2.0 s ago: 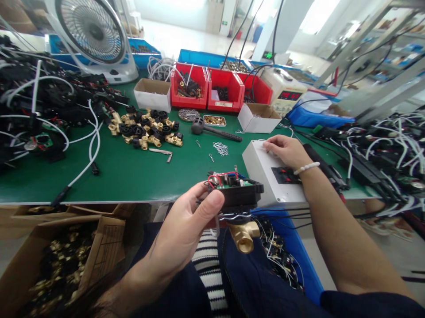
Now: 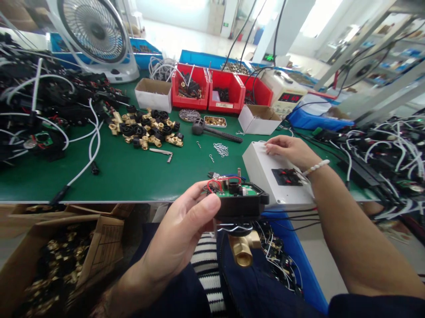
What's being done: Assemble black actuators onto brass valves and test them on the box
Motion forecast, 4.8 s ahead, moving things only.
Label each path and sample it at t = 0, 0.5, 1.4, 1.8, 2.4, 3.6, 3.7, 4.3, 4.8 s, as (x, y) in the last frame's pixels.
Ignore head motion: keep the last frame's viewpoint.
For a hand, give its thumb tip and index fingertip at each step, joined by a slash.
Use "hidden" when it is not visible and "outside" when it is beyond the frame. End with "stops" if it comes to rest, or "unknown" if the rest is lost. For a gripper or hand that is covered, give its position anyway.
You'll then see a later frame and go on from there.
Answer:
black actuator with brass valve: (237, 210) (235, 208) (223, 205) (235, 218) (245, 237) (237, 239) (238, 231) (244, 217) (243, 216)
left hand: (222, 187)/(231, 180) (227, 198)/(223, 184) (214, 194)/(209, 179) (212, 194)/(230, 184) (210, 196)/(250, 188) (200, 196)/(243, 196) (196, 198)/(235, 188) (199, 191)/(221, 175) (204, 196)/(219, 172)

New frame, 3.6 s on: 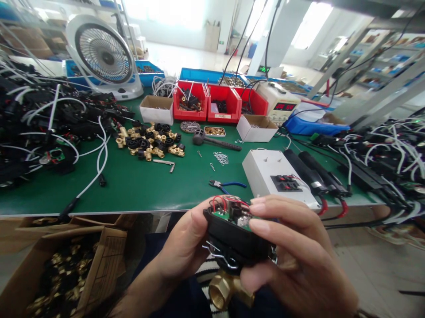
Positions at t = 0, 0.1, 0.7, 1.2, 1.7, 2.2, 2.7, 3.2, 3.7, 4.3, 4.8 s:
black actuator with brass valve: (236, 244) (236, 237) (242, 223) (242, 223) (216, 223) (185, 213) (203, 214) (225, 222) (211, 216) (209, 212) (209, 216)
left hand: (201, 204)/(242, 204) (198, 207)/(233, 196) (200, 201)/(220, 185) (205, 205)/(218, 182) (186, 209)/(217, 206) (154, 204)/(186, 197) (172, 205)/(200, 175) (198, 233)/(210, 183) (181, 198)/(212, 189) (184, 195)/(215, 194) (186, 203)/(216, 198)
right hand: (238, 280)/(245, 227) (244, 264)/(250, 218) (262, 236)/(261, 197) (260, 232)/(258, 196) (231, 225)/(226, 201) (205, 188)/(203, 182) (219, 222)/(213, 176) (239, 231)/(229, 181) (233, 220)/(225, 181) (232, 225)/(227, 183) (231, 230)/(227, 185)

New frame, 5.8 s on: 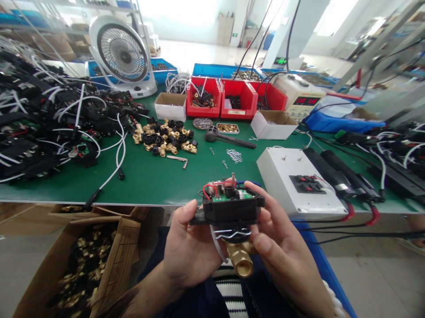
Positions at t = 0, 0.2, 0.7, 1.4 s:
black actuator with brass valve: (230, 216) (232, 216) (214, 197) (239, 170)
left hand: (205, 198)/(236, 189) (204, 201)/(238, 194) (174, 183)/(224, 173) unknown
right hand: (252, 231)/(248, 184) (253, 230)/(247, 183) (234, 228)/(226, 226) (241, 226)/(233, 218)

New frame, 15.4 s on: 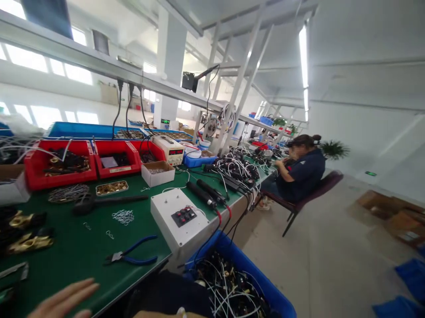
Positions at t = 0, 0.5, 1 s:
black actuator with white cable: (9, 284) (9, 284) outside

